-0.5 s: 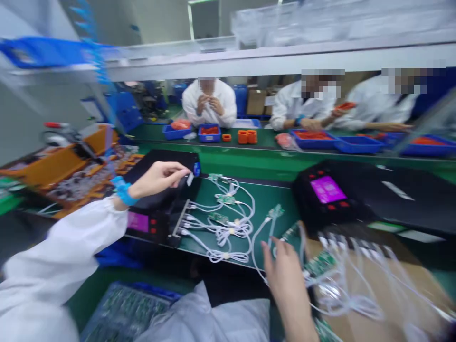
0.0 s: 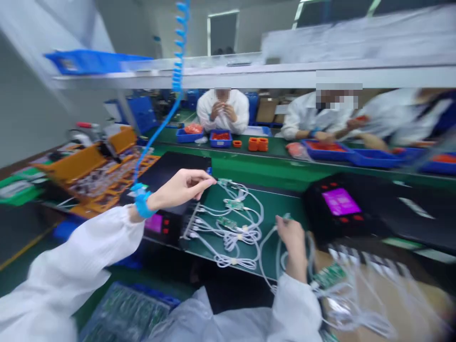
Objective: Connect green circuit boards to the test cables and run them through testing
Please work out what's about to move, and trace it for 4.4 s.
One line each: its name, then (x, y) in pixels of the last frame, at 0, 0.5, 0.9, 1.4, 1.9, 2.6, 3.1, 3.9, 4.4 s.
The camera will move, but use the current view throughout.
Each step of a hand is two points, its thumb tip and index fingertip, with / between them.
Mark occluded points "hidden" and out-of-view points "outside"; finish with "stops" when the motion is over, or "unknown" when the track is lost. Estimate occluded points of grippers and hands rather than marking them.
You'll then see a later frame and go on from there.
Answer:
green circuit board: (287, 219) (306, 225) (325, 235) hidden hidden hidden hidden hidden hidden
green circuit board: (300, 241) (300, 241) (300, 241) (300, 241) (300, 241) (310, 241) (325, 241) (302, 220) hidden
white test cable: (261, 258) (274, 256) (292, 266) (305, 262) (284, 270) (290, 265) stops
left hand: (213, 184)/(212, 189) (308, 217)/(300, 219) (347, 219)/(323, 245) (297, 174)/(301, 202) (326, 190)/(301, 194) (333, 232)/(314, 240) (330, 224)/(326, 234) (306, 201)/(308, 213) (353, 263)/(341, 261)
right hand: (277, 217)/(274, 224) (313, 236)/(309, 232) (343, 270)/(336, 264) (311, 251)/(291, 248) (281, 238)/(274, 239) (318, 241)/(312, 242) (326, 245)/(315, 244) (296, 249)/(297, 247) (357, 269)/(348, 264)

